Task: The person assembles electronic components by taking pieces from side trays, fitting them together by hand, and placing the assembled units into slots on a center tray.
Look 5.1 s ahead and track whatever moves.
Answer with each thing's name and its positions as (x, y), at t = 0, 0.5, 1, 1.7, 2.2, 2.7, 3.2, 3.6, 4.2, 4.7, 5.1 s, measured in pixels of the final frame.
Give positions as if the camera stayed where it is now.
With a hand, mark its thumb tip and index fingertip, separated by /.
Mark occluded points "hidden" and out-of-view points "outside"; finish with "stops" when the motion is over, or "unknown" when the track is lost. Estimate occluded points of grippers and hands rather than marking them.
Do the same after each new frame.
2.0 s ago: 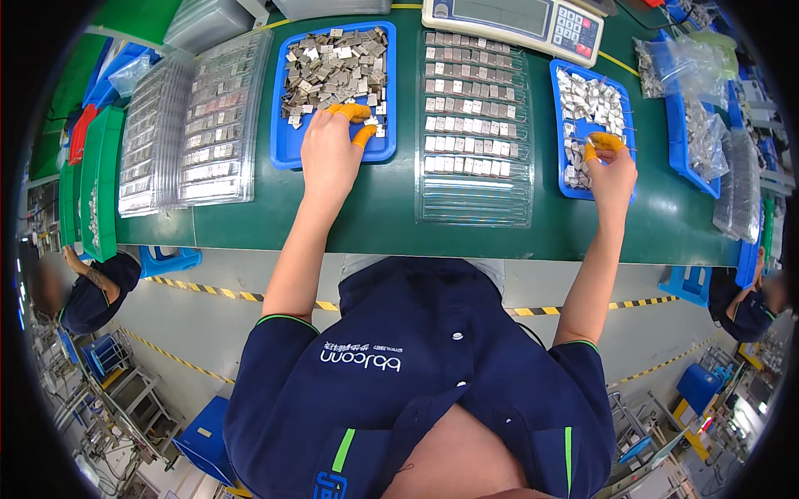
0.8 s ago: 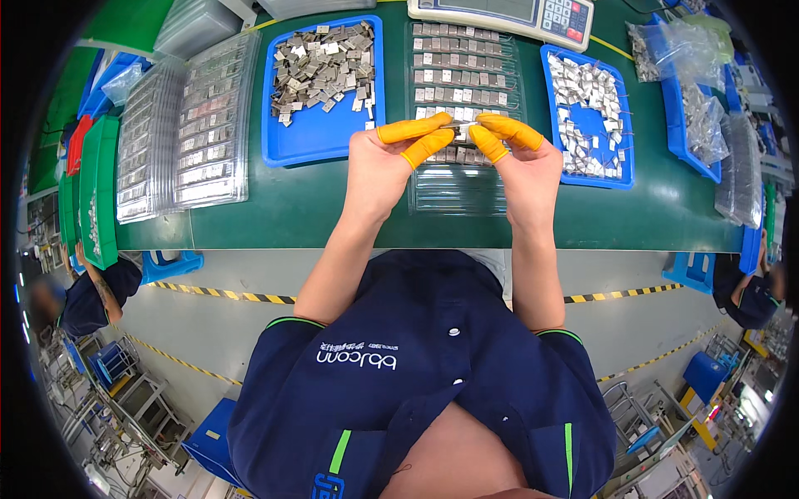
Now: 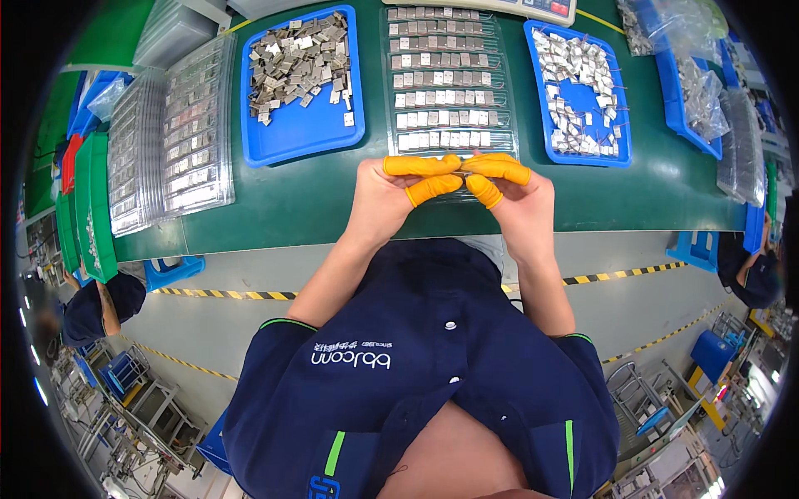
small metal connector shell: (461, 173) (462, 158) (464, 143) (487, 165) (488, 149) (502, 134) hidden hidden hidden hidden hidden
small metal connector shell: hidden hidden hidden hidden hidden hidden hidden (285, 84) (305, 75) (387, 92) (406, 116)
white connector insert with wire: hidden hidden hidden hidden hidden hidden hidden hidden (586, 82) (587, 83) (447, 99)
left hand: (448, 183)/(453, 160) (469, 172)/(469, 166) (457, 157)/(452, 146) (467, 174)/(471, 159) (477, 157)/(467, 149) (444, 137)/(441, 121) (303, 119)/(300, 108) (287, 93)/(276, 79) (292, 92)/(294, 76) (366, 109)/(373, 87) (388, 118)/(387, 92)
right hand: (466, 185)/(466, 164) (491, 183)/(495, 168) (499, 155)/(516, 131) (499, 175)/(484, 156) (501, 159)/(508, 139) (522, 145)/(524, 135) (537, 126)/(537, 108) (567, 96)/(561, 74) (584, 85)/(595, 83) (582, 91)/(591, 79) (463, 105)/(463, 86)

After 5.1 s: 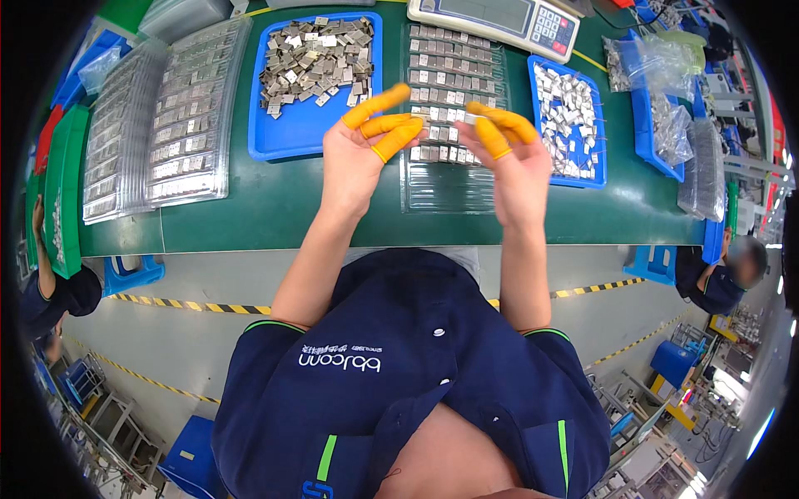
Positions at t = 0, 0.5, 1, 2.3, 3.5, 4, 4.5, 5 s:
small metal connector shell: (422, 128) (432, 148) (435, 174) (418, 175) stops
white connector insert with wire: (469, 119) (442, 151) (441, 178) hidden hidden hidden hidden hidden
small metal connector shell: hidden hidden hidden hidden (402, 123) (422, 146) (449, 160) (445, 170)
white connector insert with wire: hidden hidden hidden (556, 138) (417, 137) (431, 156) (452, 163) hidden
left hand: (414, 127)/(413, 103) (419, 158)/(420, 140) (424, 179)/(431, 160) (359, 130)/(347, 124) (393, 132)/(394, 114) (409, 149)/(404, 124) (437, 171)/(434, 136) (424, 178)/(421, 166)
right hand: (484, 126)/(484, 109) (452, 159)/(453, 143) (439, 184)/(437, 168) (564, 152)/(570, 146) (431, 151)/(428, 137) (436, 164)/(439, 136) (447, 180)/(454, 152) (469, 180)/(460, 155)

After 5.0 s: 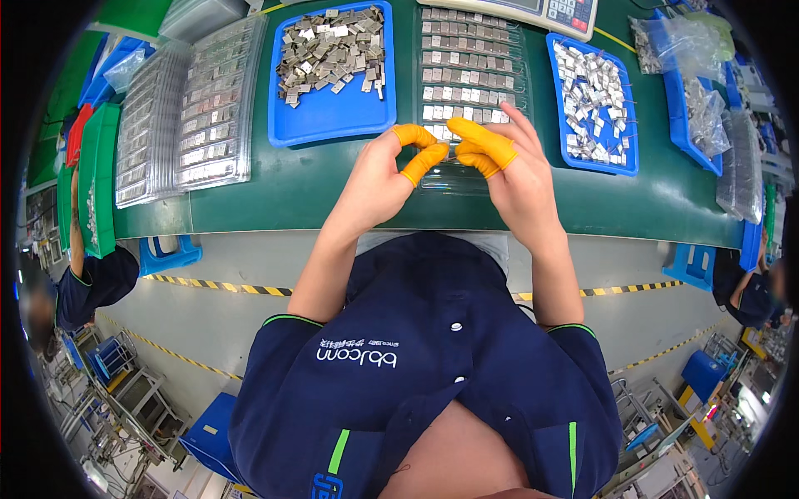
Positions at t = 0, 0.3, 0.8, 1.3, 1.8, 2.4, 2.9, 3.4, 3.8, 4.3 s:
small metal connector shell: (451, 147) (446, 152) stops
small metal connector shell: hidden hidden hidden hidden (359, 90) (424, 96) (468, 118) (468, 123) (476, 138) (486, 165)
white connector insert with wire: hidden hidden hidden hidden (593, 116) (596, 108) (484, 117) (481, 129) (488, 147) (490, 170)
left hand: (436, 157)/(433, 146) (432, 143)/(429, 136) (374, 123)/(379, 119) (365, 91)/(350, 81) (364, 92)/(351, 82) (411, 103)/(411, 86) (453, 119)/(454, 105) (457, 129)/(456, 113) (465, 144)/(462, 127) (470, 160)/(476, 144)
right hand: (481, 158)/(468, 131) (483, 142)/(489, 124) (459, 167)/(462, 158) (507, 140)/(511, 128) (595, 127)/(603, 119) (593, 122)/(599, 114) (497, 130)/(494, 109) (494, 141)/(495, 125) (501, 157)/(498, 142) (490, 170)/(488, 147)

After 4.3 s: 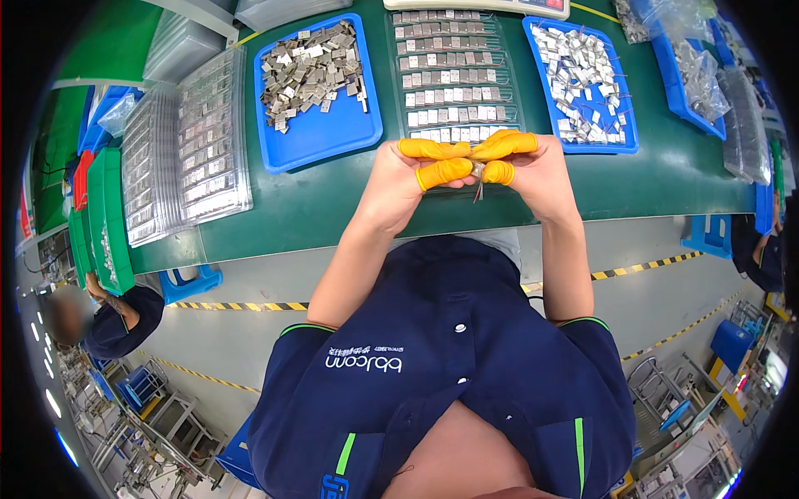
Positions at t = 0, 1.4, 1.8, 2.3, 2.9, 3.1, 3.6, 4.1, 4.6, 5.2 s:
small metal connector shell: (476, 166) (442, 153) stops
small metal connector shell: hidden hidden hidden hidden (354, 95) (355, 92) (332, 81) (402, 95) (436, 114) (436, 114)
white connector insert with wire: hidden hidden hidden hidden hidden hidden (575, 98) (545, 91) (469, 99) (452, 114)
left hand: (458, 163)/(463, 146) (408, 155)/(418, 160) (347, 130)/(338, 120) (353, 101)/(339, 76) (342, 104)/(343, 86) (352, 107)/(344, 85) (329, 93)/(325, 77) (397, 109)/(392, 85) (428, 127)/(428, 105) (430, 129)/(424, 104)
right hand: (480, 171)/(476, 147) (461, 160)/(461, 148) (464, 167)/(460, 156) (597, 136)/(616, 125) (571, 116)/(584, 102) (600, 109)/(603, 97) (576, 111)/(584, 93) (555, 96)/(563, 80) (477, 108)/(476, 86) (469, 120)/(469, 102)

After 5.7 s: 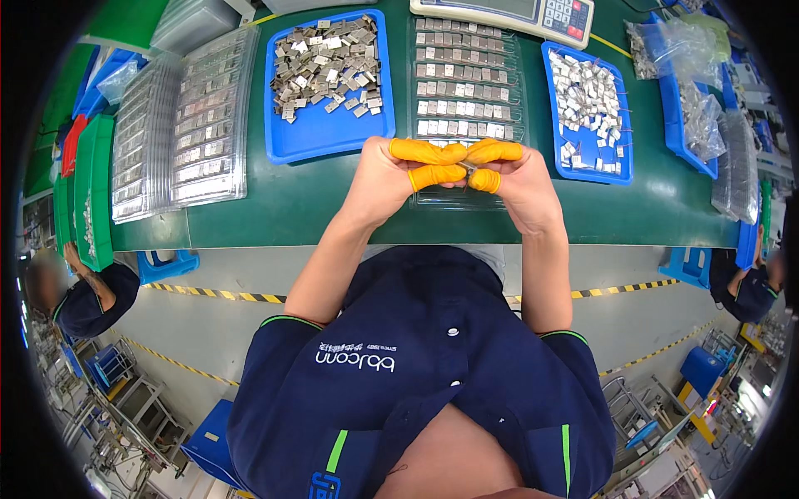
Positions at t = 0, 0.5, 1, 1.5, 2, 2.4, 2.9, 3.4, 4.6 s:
small metal connector shell: hidden hidden hidden hidden (365, 116) (403, 114) (443, 138) (449, 173) (462, 171)
white connector insert with wire: hidden hidden hidden hidden (562, 126) (571, 116) (458, 138) (465, 179) hidden
left hand: (452, 170)/(456, 151) (338, 123)/(344, 111) (344, 118)/(337, 101) (358, 121)/(349, 109) (361, 124)/(356, 107) (395, 126)/(393, 105) (434, 150)/(429, 130) (439, 183)/(442, 164) (366, 107)/(354, 96)
right hand: (467, 177)/(466, 155) (474, 179)/(476, 172) (558, 143)/(567, 126) (570, 153)/(578, 141) (565, 142)/(571, 132) (567, 132)/(573, 119) (473, 148)/(469, 133) (470, 185)/(464, 167) (581, 139)/(590, 127)

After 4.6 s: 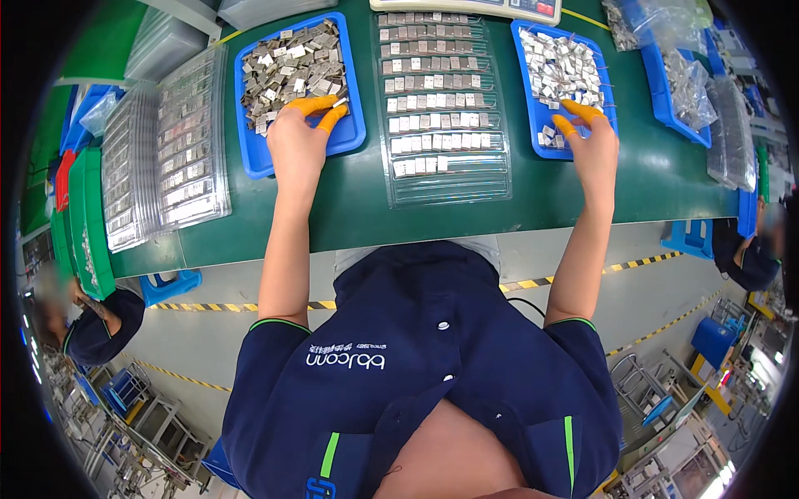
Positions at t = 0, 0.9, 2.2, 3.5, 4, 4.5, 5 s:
small metal connector shell: (341, 102) (421, 126) (437, 148) (452, 164) stops
white connector insert with wire: (556, 107) (482, 113) (442, 150) hidden hidden hidden hidden
small metal connector shell: hidden hidden hidden (342, 101) (363, 101) (424, 140) (440, 167)
white connector insert with wire: hidden hidden hidden (565, 106) (561, 90) (436, 141) (449, 180)
left hand: (340, 111)/(327, 102) (409, 135)/(412, 126) (416, 154)/(421, 139) (344, 111)/(326, 98) (358, 114)/(353, 98) (413, 157)/(410, 133) (424, 182)/(425, 163)
right hand: (564, 120)/(573, 106) (491, 124)/(487, 104) (449, 152)/(452, 138) (568, 117)/(576, 106) (566, 109)/(570, 94) (458, 146)/(453, 129) (455, 176)/(451, 159)

